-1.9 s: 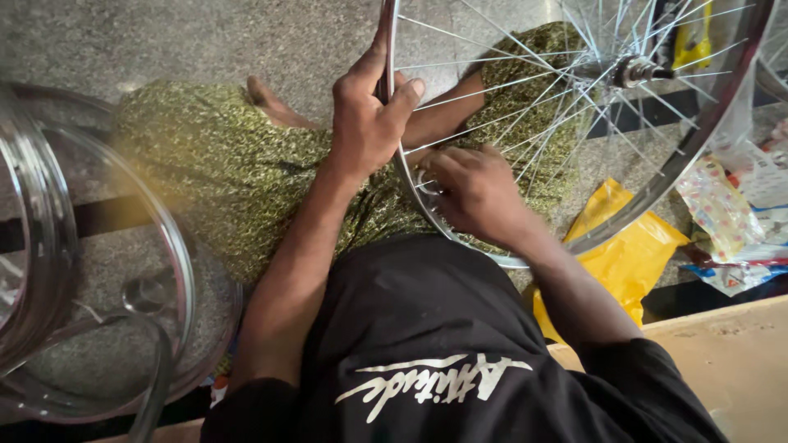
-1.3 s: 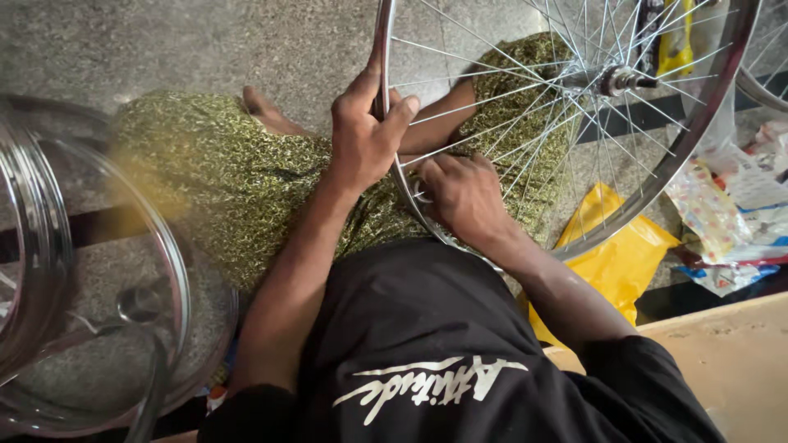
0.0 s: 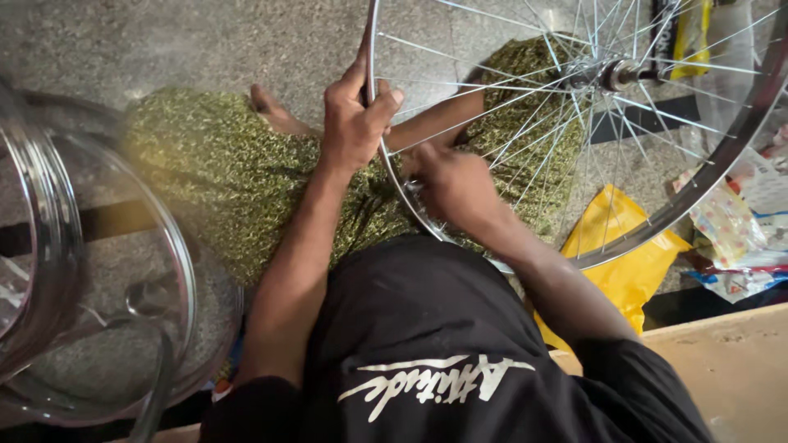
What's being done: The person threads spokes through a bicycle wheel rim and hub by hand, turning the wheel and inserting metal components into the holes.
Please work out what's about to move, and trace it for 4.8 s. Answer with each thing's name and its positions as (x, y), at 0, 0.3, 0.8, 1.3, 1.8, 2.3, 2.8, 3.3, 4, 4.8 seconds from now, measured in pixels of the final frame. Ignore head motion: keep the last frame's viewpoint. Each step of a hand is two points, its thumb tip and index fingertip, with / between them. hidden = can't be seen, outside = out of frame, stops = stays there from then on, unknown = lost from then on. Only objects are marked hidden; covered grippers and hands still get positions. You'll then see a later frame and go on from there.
small round metal spoke wrench: (415, 191) (420, 192) (419, 193) (415, 192) (424, 189) (411, 164) (421, 182) (427, 180) (432, 182) (452, 186)
left hand: (398, 94)/(376, 29) (400, 97)/(378, 34) (400, 101)/(376, 37) (406, 97)/(378, 30) (406, 103)/(382, 37) (408, 100)/(377, 28) (411, 88)/(386, 19) (419, 93)/(394, 23) stops
right hand: (427, 178)/(417, 153) (434, 188)/(424, 163) (427, 194)/(428, 172) (423, 175)/(412, 164) (438, 205)/(419, 173) (425, 168)/(419, 153) (428, 166)/(420, 154) (448, 200)/(444, 188) (443, 201)/(436, 181) (464, 194)/(459, 186)

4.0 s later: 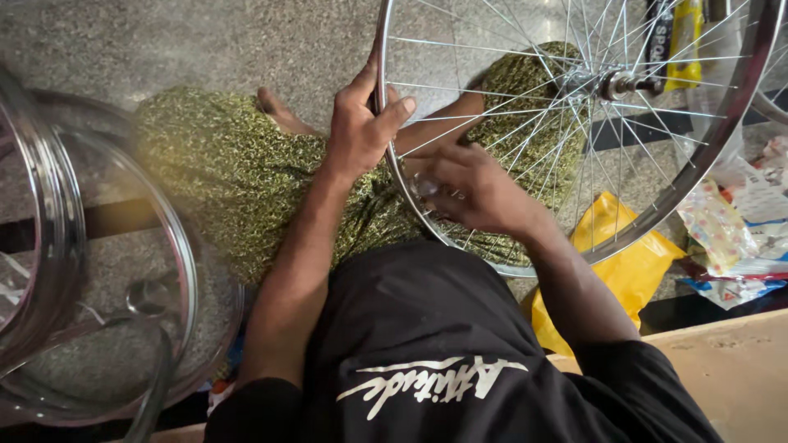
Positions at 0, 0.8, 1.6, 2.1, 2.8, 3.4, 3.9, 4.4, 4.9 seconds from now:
small round metal spoke wrench: (424, 187) (443, 191) (430, 205) (431, 155) (416, 190) (418, 196) (414, 190) (416, 194) (420, 193)
left hand: (413, 102)/(389, 35) (411, 99)/(383, 33) (411, 100)/(383, 32) (406, 111)/(378, 48) (393, 100)/(368, 36) (401, 105)/(382, 36) (398, 101)/(375, 34) (401, 104)/(379, 38) (402, 106)/(380, 39)
right hand: (435, 206)/(428, 186) (455, 199)/(450, 191) (445, 217)/(434, 196) (438, 167)/(433, 154) (429, 183)/(418, 169) (418, 210)/(417, 180) (420, 183)/(419, 171) (423, 186)/(419, 179) (434, 209)/(419, 183)

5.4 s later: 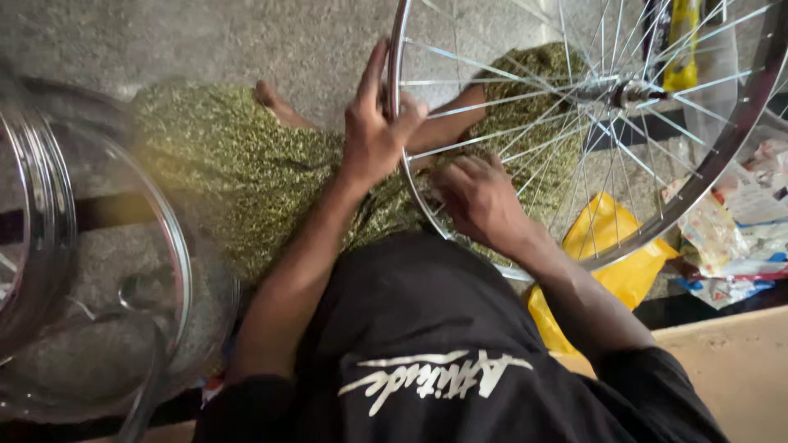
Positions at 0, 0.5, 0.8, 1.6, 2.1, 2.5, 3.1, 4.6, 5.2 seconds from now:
small round metal spoke wrench: (435, 197) (430, 195) (426, 190) (420, 180) (412, 189) (425, 189) (421, 182) (412, 184) (421, 180)
left hand: (420, 104)/(380, 42) (424, 100)/(404, 36) (422, 98)/(402, 29) (410, 83)/(396, 14) (407, 81)/(388, 12) (418, 55)/outside (417, 70)/(401, 12) (415, 72)/(400, 23) (411, 75)/(397, 32)
right hand: (440, 191)/(438, 181) (437, 187)/(439, 178) (436, 181)/(440, 172) (435, 196)/(431, 165) (419, 180)/(420, 161) (434, 204)/(430, 185) (435, 182)/(430, 153) (422, 184)/(414, 164) (424, 198)/(425, 181)

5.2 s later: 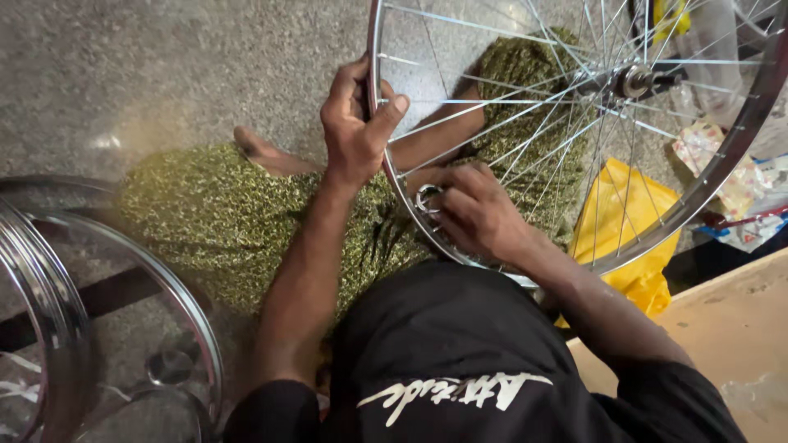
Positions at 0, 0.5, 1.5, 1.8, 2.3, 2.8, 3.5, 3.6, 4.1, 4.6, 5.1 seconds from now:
spoked chrome bicycle wheel: (603, 84) (609, 86) (604, 84) (603, 81) (610, 80) (608, 83) (619, 82) (618, 78) (607, 83) stops
small round metal spoke wrench: (430, 199) (422, 199) (431, 204) (435, 210) (430, 206) (434, 209) (429, 205) (441, 210) (440, 193) (434, 194) (416, 186)
left hand: (402, 100)/(380, 61) (402, 107)/(369, 46) (402, 50)/outside (404, 48)/outside (407, 44)/(393, 6) (400, 52)/(390, 26) (406, 42)/(393, 8) (404, 47)/(392, 15) (411, 36)/(400, 16) (412, 43)/(398, 13) (400, 37)/outside
right hand: (436, 216)/(434, 200) (433, 202)/(428, 184) (436, 213)/(438, 195) (447, 208)/(438, 181) (440, 197)/(427, 181) (440, 218)/(426, 184) (444, 204)/(428, 188) (453, 222)/(449, 201) (440, 205)/(450, 191) (437, 210)/(442, 193) (423, 183)/(416, 172)

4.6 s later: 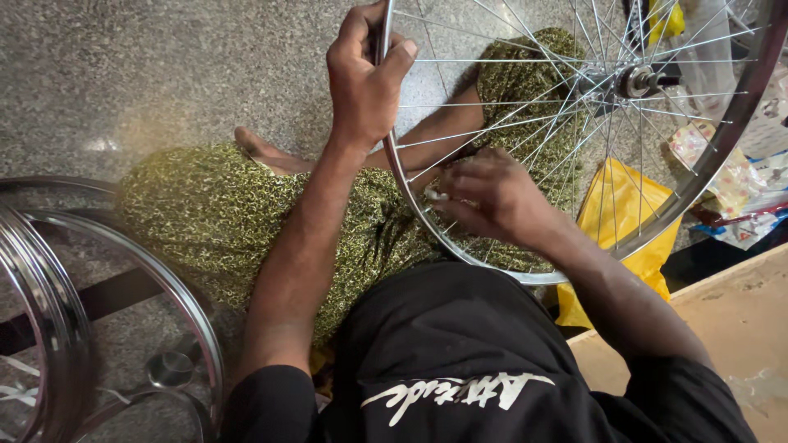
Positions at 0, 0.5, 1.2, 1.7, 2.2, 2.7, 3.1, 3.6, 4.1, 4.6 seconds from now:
small round metal spoke wrench: (436, 194) (419, 187) (417, 198) (425, 197) (425, 195) (427, 194) (428, 195) (453, 199) (438, 200) (434, 198)
left hand: (412, 45)/(398, 16) (400, 40)/outside (395, 60)/outside (394, 63)/(380, 1) (393, 59)/(379, 4) (399, 58)/outside (398, 57)/outside (400, 51)/outside (410, 65)/(390, 1) (411, 50)/outside
right hand: (440, 210)/(444, 193) (425, 184)/(418, 173) (432, 191)/(423, 181) (441, 216)/(424, 188) (436, 204)/(441, 188) (449, 215)/(415, 175) (435, 201)/(429, 174) (451, 221)/(454, 208) (455, 216)/(444, 189) (441, 196)/(438, 171)

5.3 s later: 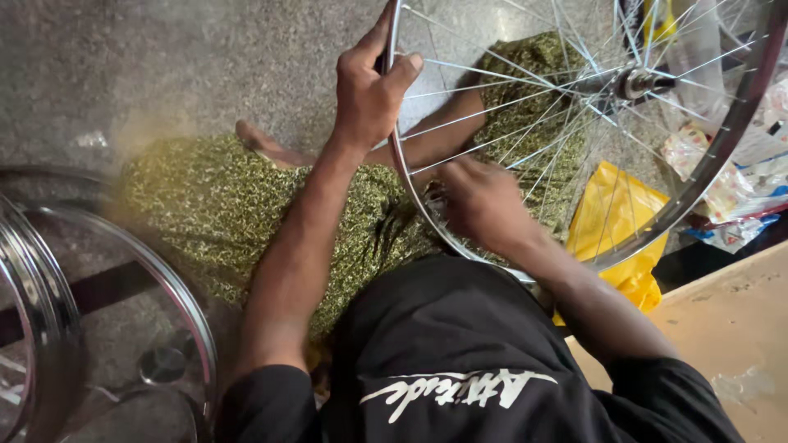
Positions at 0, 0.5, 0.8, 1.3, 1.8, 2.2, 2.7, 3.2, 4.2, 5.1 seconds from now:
small round metal spoke wrench: (435, 196) (436, 202) (437, 201) (419, 190) (428, 200) (431, 202) (424, 208) (431, 203) (448, 177) (433, 199)
left hand: (418, 59)/outside (416, 65)/outside (412, 63)/outside (402, 75)/(381, 9) (397, 75)/(380, 13) (403, 74)/(386, 12) (407, 75)/(389, 14) (404, 72)/(389, 13) (402, 72)/(381, 10) (412, 71)/(396, 2)
right hand: (446, 201)/(441, 176) (447, 205)/(439, 178) (449, 222)/(442, 207) (425, 197)/(422, 183) (439, 208)/(441, 203) (447, 208)/(440, 191) (434, 192)/(427, 187) (452, 219)/(427, 190) (440, 196)/(449, 183) (456, 220)/(449, 206)

